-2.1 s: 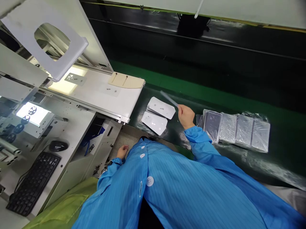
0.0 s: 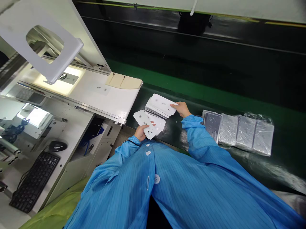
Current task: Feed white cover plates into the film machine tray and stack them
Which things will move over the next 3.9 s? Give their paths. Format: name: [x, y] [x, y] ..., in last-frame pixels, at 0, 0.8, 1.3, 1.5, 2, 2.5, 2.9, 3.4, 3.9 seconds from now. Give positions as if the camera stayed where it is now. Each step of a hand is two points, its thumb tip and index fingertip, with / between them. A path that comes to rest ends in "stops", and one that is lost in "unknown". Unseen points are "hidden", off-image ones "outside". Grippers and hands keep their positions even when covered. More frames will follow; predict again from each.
bunch of white cover plates: [149, 123] [147, 121] [144, 126] [138, 129] [128, 139] [113, 130] [115, 128] [106, 136] [105, 135]
thin translucent cover plate: hidden hidden hidden hidden hidden hidden [123, 119] [114, 99] [113, 94]
left hand: [149, 125]/[151, 120] [152, 121]/[152, 117] [145, 127]/[145, 123] [142, 131]/[142, 124] [122, 135]/[129, 132] [119, 128]/[121, 120] [117, 125]/[117, 120] [107, 133]/[110, 128] [106, 132]/[109, 128]
right hand: [168, 104]/[172, 106] [171, 105]/[170, 111] [156, 121]/[159, 126] [152, 117]/[139, 117] [135, 124]/[122, 121] [128, 138]/[124, 119] [127, 116]/[131, 116] [119, 114]/[118, 104] [115, 110]/[116, 99]

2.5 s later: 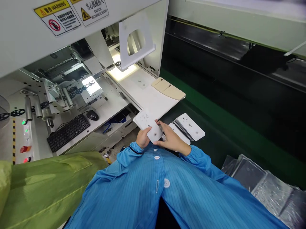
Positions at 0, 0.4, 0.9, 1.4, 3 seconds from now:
bunch of white cover plates: [148, 126] [148, 126] [137, 131] [136, 130] [178, 135]
thin translucent cover plate: hidden [157, 121] [155, 100] [156, 96] [155, 94]
left hand: [153, 127]/[155, 121] [150, 124]/[150, 120] [138, 126]/[140, 123] [136, 125]/[137, 122] [172, 142]/[170, 127]
right hand: [154, 140]/[158, 121] [162, 120]/[163, 122] [152, 114]/[155, 106] [150, 110]/[154, 101] [176, 148]/[179, 139]

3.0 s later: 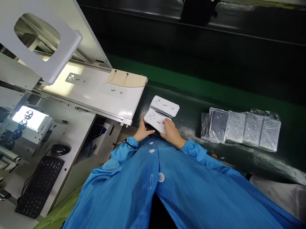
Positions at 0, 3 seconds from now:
left hand: [155, 130]/[148, 116] [131, 153]/[129, 153]
right hand: [161, 132]/[161, 123] [169, 105]/[170, 102]

